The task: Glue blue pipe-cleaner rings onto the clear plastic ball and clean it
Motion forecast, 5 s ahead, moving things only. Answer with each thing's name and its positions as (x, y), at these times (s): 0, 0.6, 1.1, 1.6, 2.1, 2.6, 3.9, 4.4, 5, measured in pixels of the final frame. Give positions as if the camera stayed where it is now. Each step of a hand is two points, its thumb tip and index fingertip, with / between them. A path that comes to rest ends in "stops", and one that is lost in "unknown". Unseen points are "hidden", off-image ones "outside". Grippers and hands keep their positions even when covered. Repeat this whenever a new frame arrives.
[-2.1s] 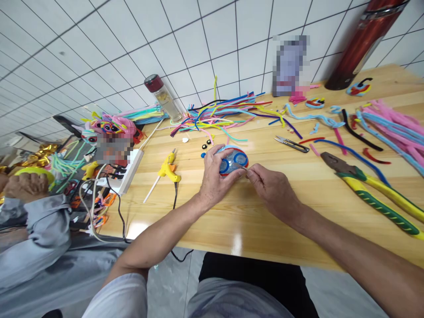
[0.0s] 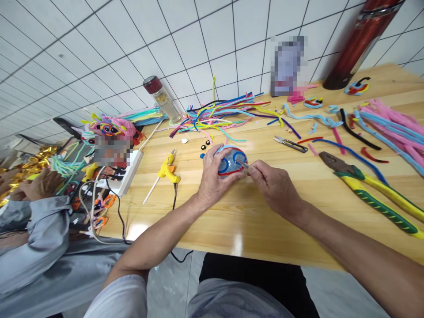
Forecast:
metal tweezers: (246, 166) (240, 175) (252, 159) (252, 161) (257, 165) (262, 165) (245, 167) stops
left hand: (245, 176)/(232, 150) (234, 174)/(232, 172) (199, 147)/(198, 144) (236, 171)/(231, 151) (241, 177)/(233, 158) (241, 177)/(234, 158) (223, 165)/(226, 158) (229, 170)/(227, 157) (237, 173)/(230, 155)
right hand: (250, 168)/(252, 179) (245, 177)/(248, 186) (258, 162)/(253, 167) (251, 166)/(247, 168) (247, 170)/(252, 174) (255, 170)/(262, 175) (247, 171)/(244, 176) stops

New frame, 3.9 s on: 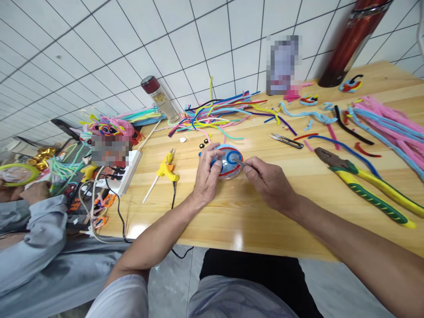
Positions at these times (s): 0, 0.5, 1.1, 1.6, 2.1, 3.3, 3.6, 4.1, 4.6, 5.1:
metal tweezers: (242, 163) (242, 165) (243, 165) (251, 158) (255, 154) (243, 169) stops
left hand: (221, 162)/(224, 155) (227, 167)/(225, 154) (235, 169)/(227, 152) (226, 166)/(227, 148) (239, 169)/(225, 143) (240, 174)/(233, 154) stops
right hand: (244, 168)/(242, 172) (244, 167)/(243, 173) (245, 166)/(244, 175) (251, 160)/(247, 164) (254, 158)/(252, 157) (243, 172)/(244, 169) stops

